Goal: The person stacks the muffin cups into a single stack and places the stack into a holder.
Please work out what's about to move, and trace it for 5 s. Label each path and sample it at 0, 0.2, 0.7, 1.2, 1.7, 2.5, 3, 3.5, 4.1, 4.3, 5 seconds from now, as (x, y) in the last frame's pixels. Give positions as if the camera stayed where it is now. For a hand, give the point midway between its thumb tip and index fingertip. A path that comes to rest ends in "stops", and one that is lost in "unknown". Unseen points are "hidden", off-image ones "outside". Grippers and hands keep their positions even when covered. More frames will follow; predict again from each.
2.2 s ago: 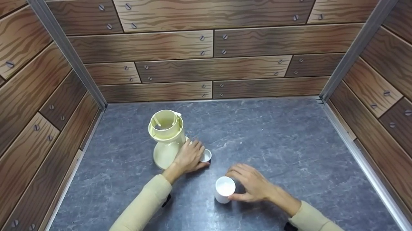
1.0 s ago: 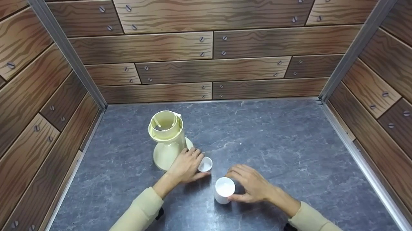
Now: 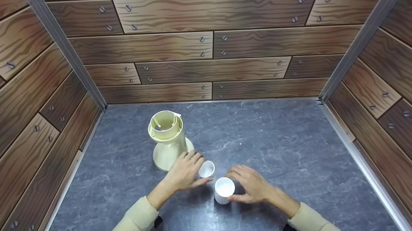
white muffin cup stack: (206, 169) (207, 170) (210, 171) (215, 176) (220, 181) (223, 184) (224, 185) (224, 185) (224, 187) stops
left hand: (214, 172) (215, 171) (219, 173) (225, 178) (229, 183) (231, 185) (232, 186) (232, 186) (232, 188) stops

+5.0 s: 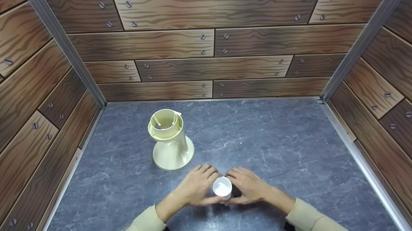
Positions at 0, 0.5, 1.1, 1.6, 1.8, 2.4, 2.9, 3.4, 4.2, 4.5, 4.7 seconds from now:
white muffin cup stack: (222, 188) (221, 188) (221, 188) (219, 184) (217, 181) (211, 172) (208, 165) (202, 157) (189, 143) (185, 138) (182, 134)
white muffin cup stack: (222, 195) (222, 195) (221, 195) (220, 191) (219, 188) (212, 180) (209, 172) (203, 165) (190, 151) (186, 147) (184, 143)
left hand: (229, 188) (228, 189) (227, 188) (225, 184) (224, 180) (217, 173) (213, 167) (208, 160) (194, 148) (190, 143) (187, 139)
right hand: (230, 193) (229, 195) (228, 194) (226, 191) (224, 188) (219, 180) (215, 173) (208, 165) (196, 153) (193, 148) (191, 144)

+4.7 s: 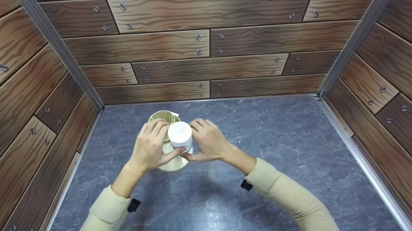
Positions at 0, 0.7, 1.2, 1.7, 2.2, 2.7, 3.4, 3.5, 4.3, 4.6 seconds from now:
white muffin cup stack: (180, 135) (170, 120) (165, 115) (161, 112) (158, 110) (157, 111) (158, 112) stops
white muffin cup stack: (182, 144) (172, 129) (168, 124) (164, 121) stops
left hand: (185, 140) (176, 128) (172, 124) (167, 123) (164, 120) (163, 121) (164, 122) stops
right hand: (190, 145) (181, 131) (181, 128) (176, 125) stops

